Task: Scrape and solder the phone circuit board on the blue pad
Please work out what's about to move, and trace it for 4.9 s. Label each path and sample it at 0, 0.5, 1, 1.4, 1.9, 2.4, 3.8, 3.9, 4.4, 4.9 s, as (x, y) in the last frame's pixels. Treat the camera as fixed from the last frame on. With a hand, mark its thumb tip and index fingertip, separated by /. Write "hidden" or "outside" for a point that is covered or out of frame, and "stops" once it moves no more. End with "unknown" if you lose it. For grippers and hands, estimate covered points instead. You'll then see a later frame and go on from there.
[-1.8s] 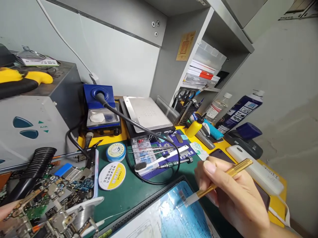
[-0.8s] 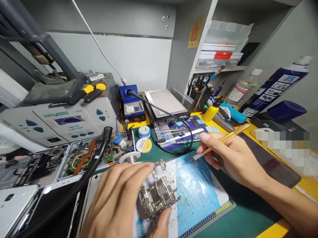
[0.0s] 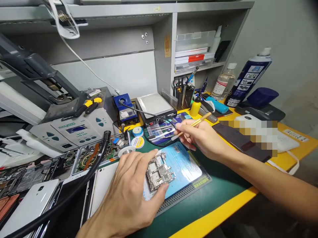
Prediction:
gold-handled scalpel: (190, 127) (192, 126) (185, 136) (181, 145) (182, 151) (184, 154) (181, 139) (182, 139) (198, 157) (192, 150)
left hand: (160, 181)/(158, 152) (159, 179)/(156, 151) (149, 183)/(150, 155) (132, 173)/(141, 163) (132, 177)/(144, 171) (136, 178)/(143, 171) (144, 187)/(145, 164) (147, 190)/(145, 162) (149, 187)/(147, 157) (144, 189)/(143, 158)
right hand: (174, 125)/(178, 135) (175, 125)/(180, 136) (173, 143)/(176, 147) (169, 151)/(171, 154) (167, 157)/(168, 161) (169, 161)/(169, 164) (175, 149)/(176, 149) (175, 149)/(174, 149) (176, 162)/(176, 163) (172, 159)/(175, 158)

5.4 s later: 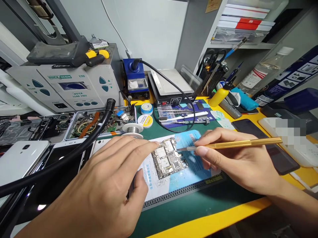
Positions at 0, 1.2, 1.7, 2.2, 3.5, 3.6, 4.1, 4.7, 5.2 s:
gold-handled scalpel: (230, 145) (239, 185) (213, 190) (211, 189) (210, 186) (210, 186) (211, 185) (212, 187) (228, 181)
left hand: (141, 170)/(160, 146) (166, 168)/(172, 140) (167, 167)/(173, 139) (167, 167)/(172, 141) (171, 166)/(175, 138) (169, 166)/(175, 140) (163, 164)/(170, 140) (164, 165)/(170, 140) (165, 165)/(170, 138)
right hand: (196, 150)/(198, 150) (191, 163)/(194, 164) (190, 170)/(190, 170) (190, 169)/(191, 169) (191, 170)/(188, 169) (192, 169)/(189, 169) (190, 167)/(190, 168) (189, 167)/(190, 168) (190, 164)/(191, 163)

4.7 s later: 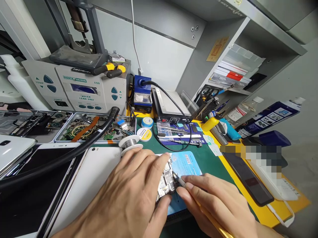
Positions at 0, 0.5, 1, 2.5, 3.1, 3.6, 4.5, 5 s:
gold-handled scalpel: (206, 212) (222, 207) (204, 209) (229, 183) (223, 207) (210, 206) (217, 157) (212, 170)
left hand: (162, 184)/(171, 158) (163, 184)/(171, 157) (163, 184)/(172, 158) (163, 184)/(172, 159) (166, 184)/(174, 157) (163, 185)/(172, 159) (159, 192)/(169, 157) (160, 192)/(169, 158)
right hand: (185, 189)/(187, 190) (187, 186)/(189, 185) (187, 189)/(185, 191) (198, 177)/(196, 176) (197, 190)/(190, 193) (197, 193)/(189, 193) (202, 155)/(201, 164) (192, 171)/(183, 169)

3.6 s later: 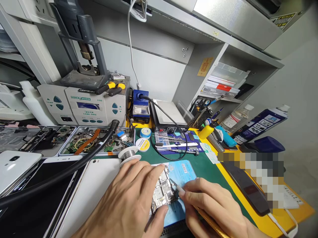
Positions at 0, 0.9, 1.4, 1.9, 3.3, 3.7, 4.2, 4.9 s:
gold-handled scalpel: (204, 214) (209, 166) (204, 178) (202, 181) (193, 143) (208, 140) (210, 141) (213, 158)
left hand: (159, 194)/(167, 169) (157, 202)/(164, 167) (157, 202)/(165, 167) (156, 202)/(165, 168) (137, 176)/(129, 162) (135, 184)/(128, 182) (130, 180)/(125, 171) (158, 200)/(148, 184)
right hand: (192, 202)/(184, 202) (195, 164)/(195, 173) (186, 180)/(178, 178) (184, 184)/(177, 181) (185, 148)/(184, 145) (191, 143)/(191, 139) (194, 147)/(194, 142) (200, 154)/(192, 148)

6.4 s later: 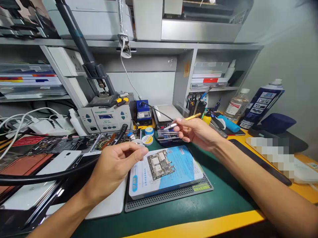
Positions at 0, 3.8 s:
gold-handled scalpel: (183, 121) (177, 133)
right hand: (176, 121)/(174, 125) (169, 134)/(170, 139)

